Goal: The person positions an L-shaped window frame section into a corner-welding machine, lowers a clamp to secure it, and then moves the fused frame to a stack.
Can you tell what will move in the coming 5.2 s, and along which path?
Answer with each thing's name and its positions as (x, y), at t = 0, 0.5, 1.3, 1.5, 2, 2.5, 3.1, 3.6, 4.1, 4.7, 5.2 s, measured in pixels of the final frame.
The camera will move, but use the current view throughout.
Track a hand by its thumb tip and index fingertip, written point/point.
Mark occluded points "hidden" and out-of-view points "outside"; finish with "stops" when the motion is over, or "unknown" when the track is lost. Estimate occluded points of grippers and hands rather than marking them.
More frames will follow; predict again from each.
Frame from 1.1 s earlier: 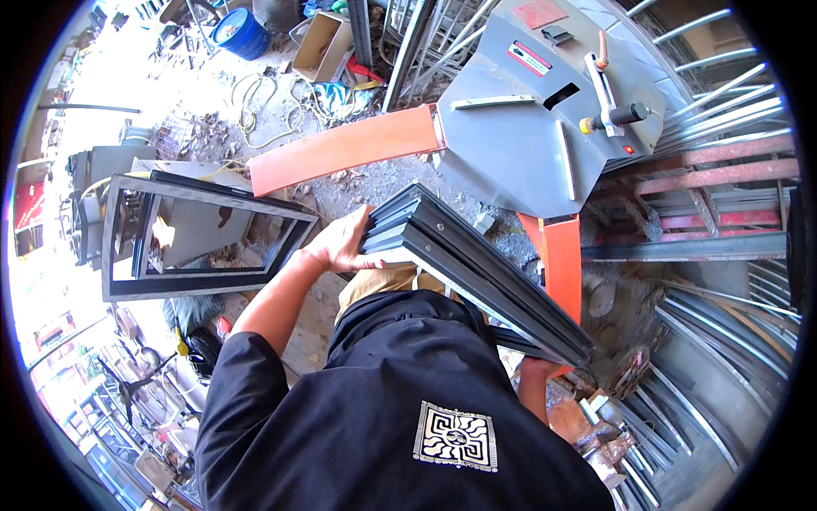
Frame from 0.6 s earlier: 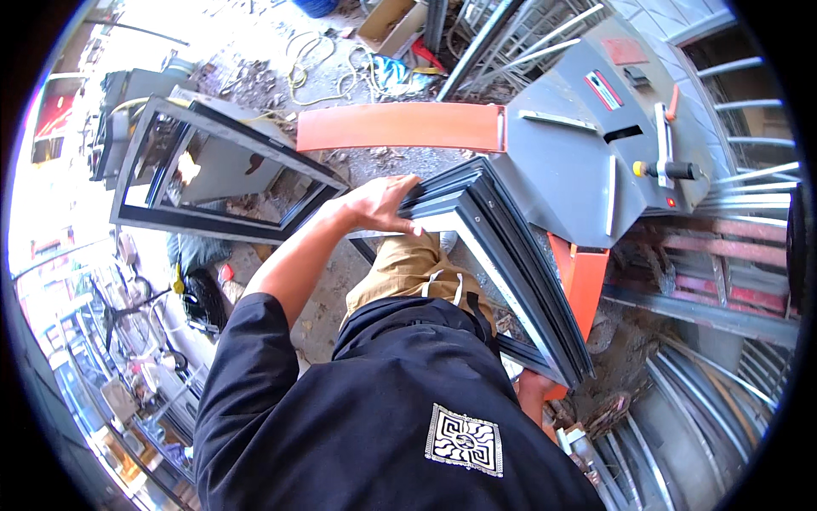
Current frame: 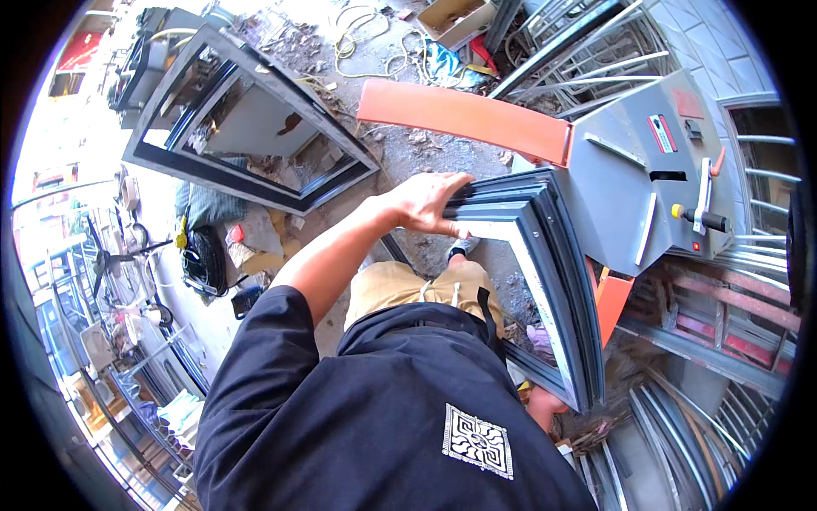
dark gray aluminum window frame: (517, 266) (479, 309) (419, 363) (428, 368) (419, 391) (407, 405) (400, 398) (398, 386) (429, 364) (476, 353) (486, 351)
left hand: (465, 239)/(468, 175) (365, 296)/(383, 223) (307, 384)/(326, 376) (331, 403)/(344, 397) (329, 429)/(347, 426) (316, 440)/(329, 442) (313, 435)/(318, 432) (300, 414)/(317, 427) (340, 397)/(356, 407) (451, 367)/(466, 355) (472, 386)/(485, 364)
right hand: (578, 381)/(573, 361) (534, 427)/(536, 402) (510, 455)/(521, 427) (516, 454)/(525, 428) (491, 471)/(497, 455) (484, 472)/(500, 452) (479, 470)/(492, 450) (488, 461)/(498, 440) (492, 462)/(500, 440) (515, 452)/(515, 430) (524, 447)/(523, 427)

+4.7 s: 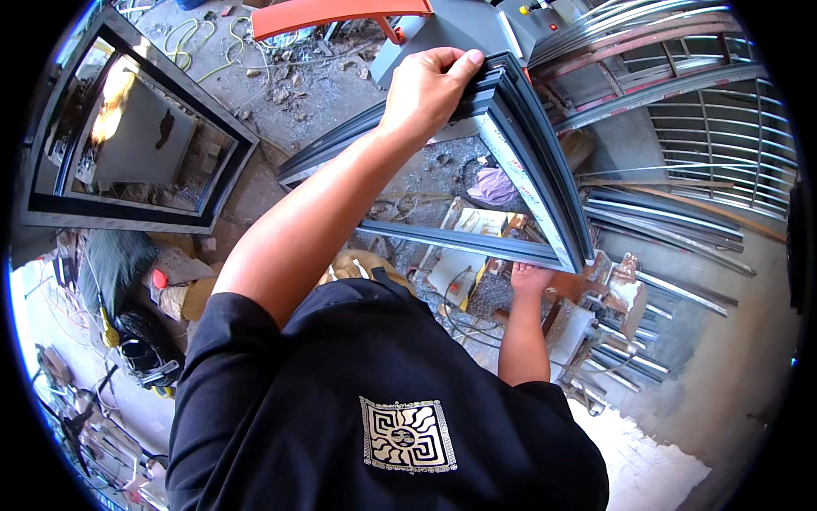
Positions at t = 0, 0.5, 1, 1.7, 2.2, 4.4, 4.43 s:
dark gray aluminum window frame: (460, 179) (464, 176) (458, 174) (360, 158) (203, 183) (129, 138) (129, 138)
left hand: (481, 54)/(477, 68) (505, 63)/(493, 73) (491, 61)/(483, 67) (155, 161)/(167, 139) (101, 326)/(93, 317) (158, 243)/(158, 248) (172, 245)/(173, 251)
right hand: (559, 255)/(540, 243) (560, 249)/(542, 240) (556, 242)/(537, 231) (537, 170)/(514, 153) (333, 6)/(315, 6) (327, 165)/(344, 174) (346, 169)/(362, 178)

